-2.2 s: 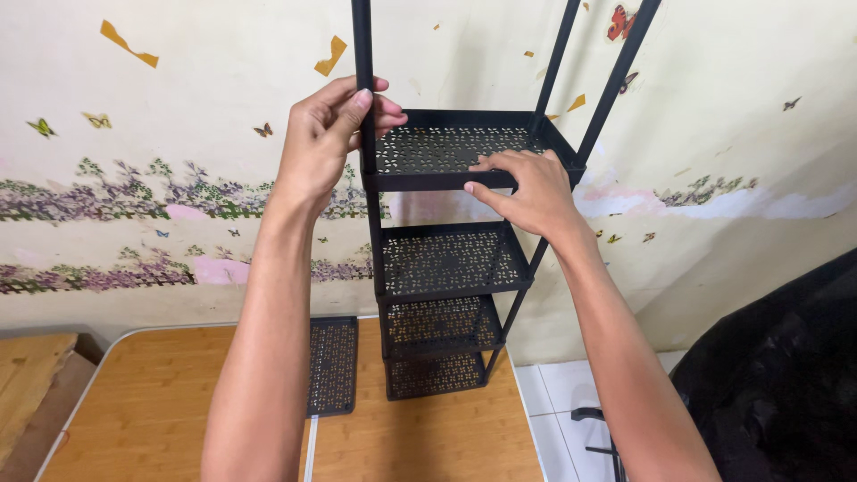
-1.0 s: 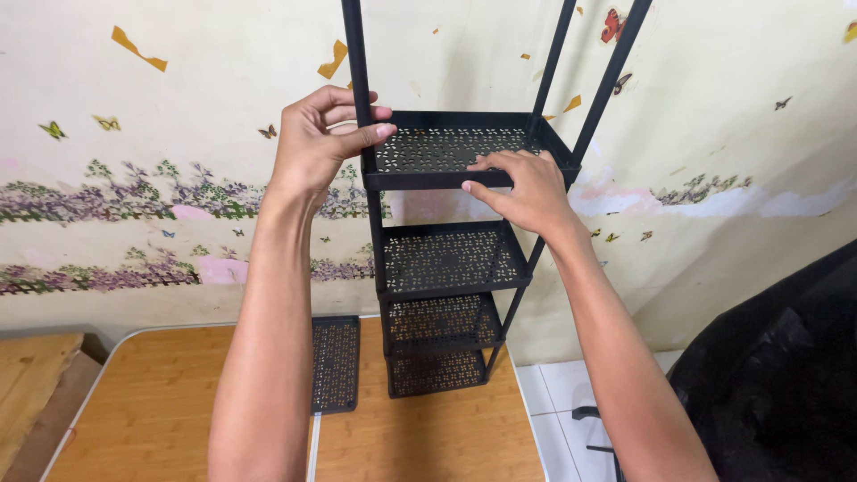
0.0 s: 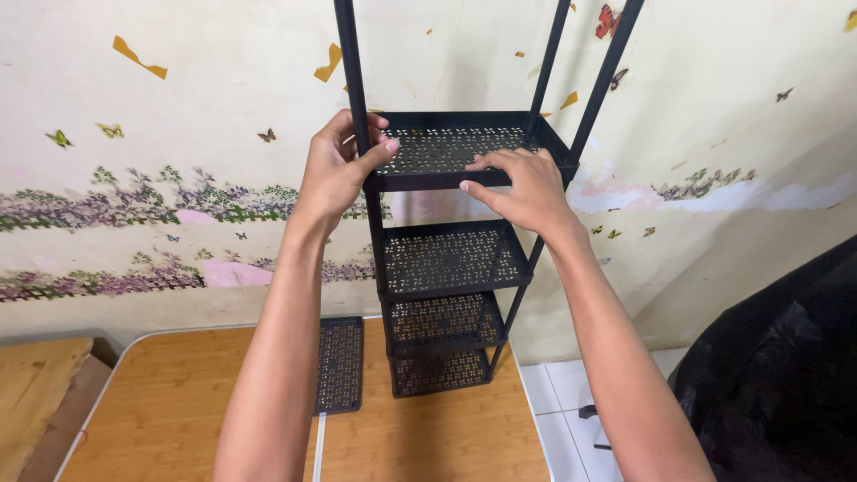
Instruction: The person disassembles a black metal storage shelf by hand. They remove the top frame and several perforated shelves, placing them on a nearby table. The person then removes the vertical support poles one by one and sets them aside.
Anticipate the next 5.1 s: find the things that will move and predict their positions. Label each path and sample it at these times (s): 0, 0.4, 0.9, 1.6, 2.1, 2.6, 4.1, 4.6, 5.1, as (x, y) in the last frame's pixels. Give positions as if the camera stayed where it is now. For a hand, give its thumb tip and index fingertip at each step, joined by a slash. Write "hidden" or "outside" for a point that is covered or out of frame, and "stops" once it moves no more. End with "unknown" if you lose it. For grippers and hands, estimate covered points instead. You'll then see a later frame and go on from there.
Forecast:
black support pole: (354, 74) (355, 79) (359, 86) stops
left hand: (396, 147)/(383, 129) (354, 120)/(385, 117) (366, 121)/(383, 120) (384, 128)/(375, 114) (387, 148)/(369, 131) (375, 152)/(380, 125) (370, 118)/(385, 114) (382, 125)/(370, 124) (370, 121)/(376, 96)

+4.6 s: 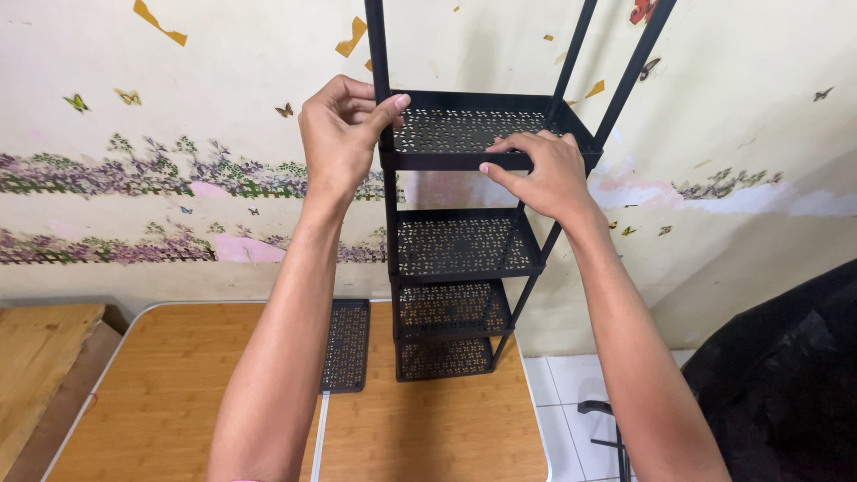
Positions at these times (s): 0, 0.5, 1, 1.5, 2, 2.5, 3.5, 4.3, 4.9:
black support pole: (380, 60) (382, 58) (384, 59) (384, 46) (378, 32) (386, 38) (388, 33) (382, 31) (382, 37)
left hand: (401, 99)/(389, 97) (389, 93)/(396, 68) (402, 96)/(379, 91) (393, 98)/(384, 87) (397, 144)/(392, 129) (399, 148)/(398, 135) (390, 84)/(390, 78) (391, 67)/(389, 49) (401, 87)/(385, 78)
right hand: (483, 174)/(495, 156) (483, 174)/(494, 156) (483, 174)/(494, 156) (426, 95)/(430, 58) (366, 62)/(379, 49) (377, 66)/(373, 33) (407, 86)/(401, 66) (491, 132)/(483, 133) (491, 132)/(483, 133)

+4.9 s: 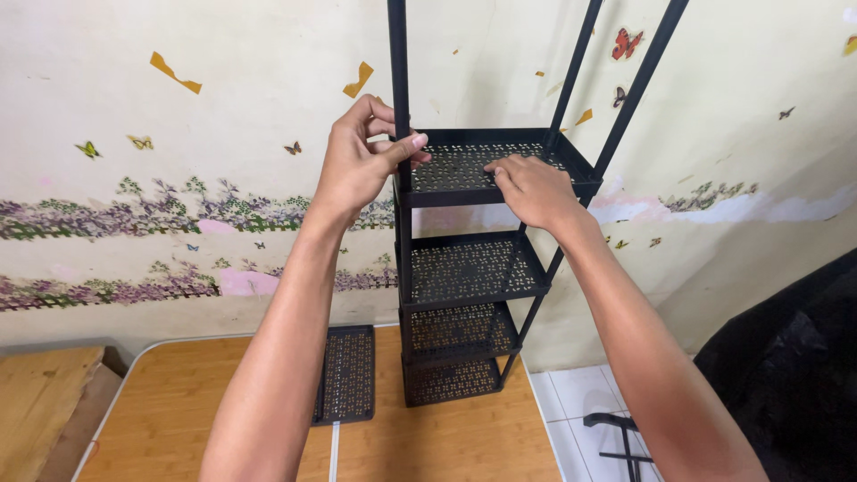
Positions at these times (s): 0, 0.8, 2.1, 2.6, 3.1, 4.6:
black support pole: (400, 91) (400, 91) (406, 93) (380, 85) (420, 79) (418, 174)
left hand: (418, 135)/(403, 127) (421, 96)/(423, 127) (425, 146)/(408, 130) (416, 134)/(392, 124) (423, 143)/(429, 135) (332, 194)/(350, 199)
right hand: (500, 170)/(490, 170) (503, 172)/(494, 173) (507, 171)/(498, 177) (505, 170)/(497, 176) (505, 168)/(497, 174) (496, 135)/(500, 130)

